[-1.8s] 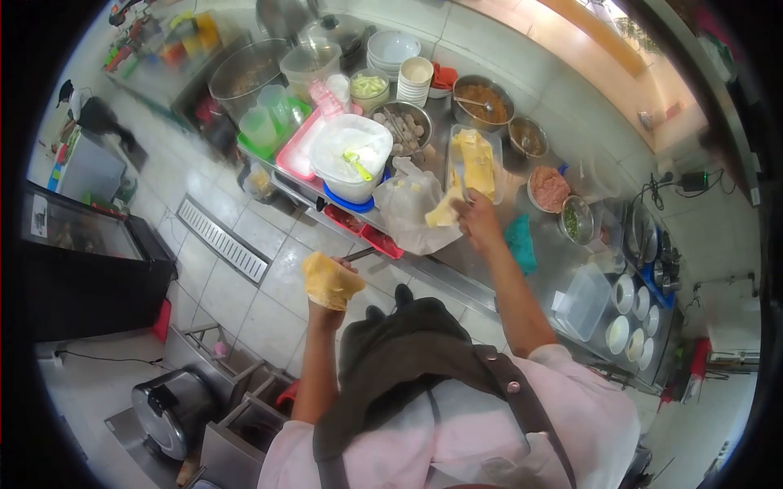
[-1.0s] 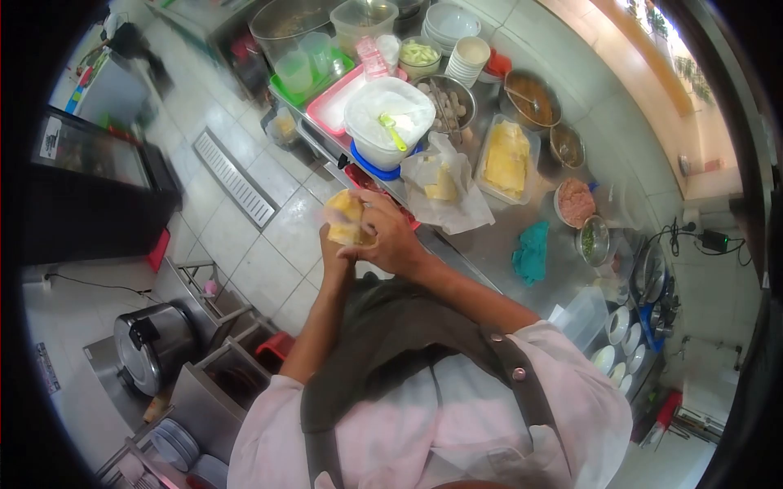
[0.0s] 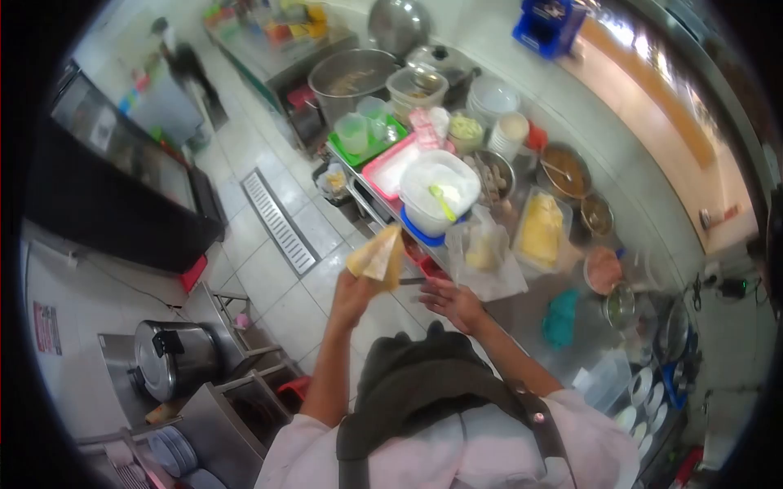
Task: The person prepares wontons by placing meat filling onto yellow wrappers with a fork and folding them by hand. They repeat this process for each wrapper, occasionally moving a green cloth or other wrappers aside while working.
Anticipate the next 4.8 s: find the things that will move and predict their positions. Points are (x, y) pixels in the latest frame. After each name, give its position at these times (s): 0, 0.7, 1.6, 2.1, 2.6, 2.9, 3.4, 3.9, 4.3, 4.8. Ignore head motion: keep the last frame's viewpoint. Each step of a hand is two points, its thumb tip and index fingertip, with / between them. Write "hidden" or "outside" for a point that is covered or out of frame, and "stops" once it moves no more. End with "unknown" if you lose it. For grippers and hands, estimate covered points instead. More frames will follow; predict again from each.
stack of yellow wonton wrappers: (377, 257) (432, 270) (392, 294) (400, 281) (498, 299) (520, 289) (536, 287) (547, 284) (553, 285) (573, 291)
metal fork: (418, 282) hidden hidden hidden (568, 307) (612, 293) (607, 293) (602, 292) (604, 298) (591, 286)
left hand: (375, 266)/(379, 253) (378, 277)/(406, 260) (368, 299)/(385, 280) (357, 275)/(391, 255) (487, 291)/(499, 281) (512, 283)/(522, 275) (527, 277)/(536, 271) (541, 274)/(547, 269) (547, 272)/(553, 269) (569, 273)/(574, 268)
right hand: (443, 285)/(428, 279) (465, 256)/(437, 243) (450, 276)/(431, 271) (491, 307)/(480, 307) (571, 323)/(569, 313) (613, 302)/(614, 291) (609, 301)/(611, 300) (606, 306)/(605, 304) (611, 307)/(604, 301) (603, 298)/(597, 291)

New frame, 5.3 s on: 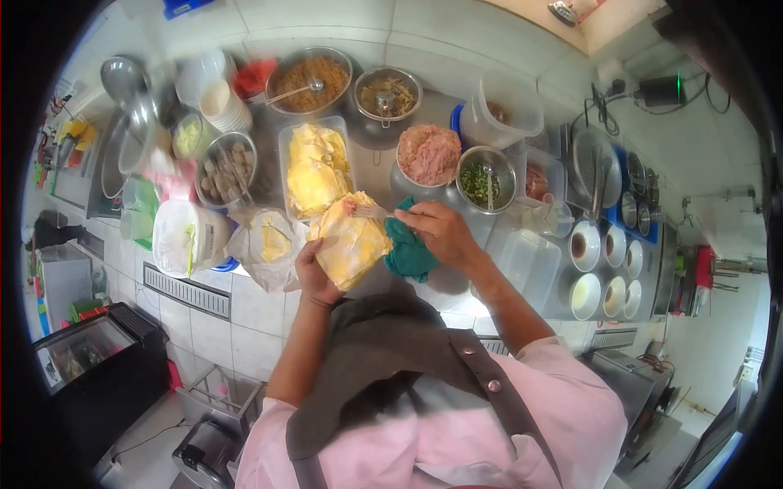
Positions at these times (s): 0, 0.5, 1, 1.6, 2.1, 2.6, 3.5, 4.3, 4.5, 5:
stack of yellow wonton wrappers: (350, 241) (342, 236) (333, 247) (326, 246) (338, 256) (294, 313) (266, 330) (270, 238) (297, 244) (320, 241)
metal fork: (383, 214) (381, 213) (371, 227) (446, 203) (435, 207) (435, 207) (435, 207) (441, 195) (457, 186) (443, 192)
yellow wonton: hidden hidden (333, 218) (322, 225) (343, 236) (275, 271) (273, 264) hidden hidden hidden
left hand: (318, 240)/(342, 216) (315, 240)/(338, 216) (314, 232)/(333, 214) (326, 236)/(326, 221) (314, 243)/(339, 230) (273, 314)/(287, 295) (255, 334)/(258, 315) (241, 253)/(259, 217) (269, 254)/(288, 221) (293, 246)/(312, 218)
right hand: (418, 226)/(398, 214) (410, 226)/(394, 211) (390, 237)/(377, 227) (452, 218)/(448, 207) (359, 243)/(358, 225) (271, 263)/(269, 251) (254, 248)/(242, 244) (439, 216)/(446, 201) (455, 212)/(459, 189) (449, 217)/(447, 198)

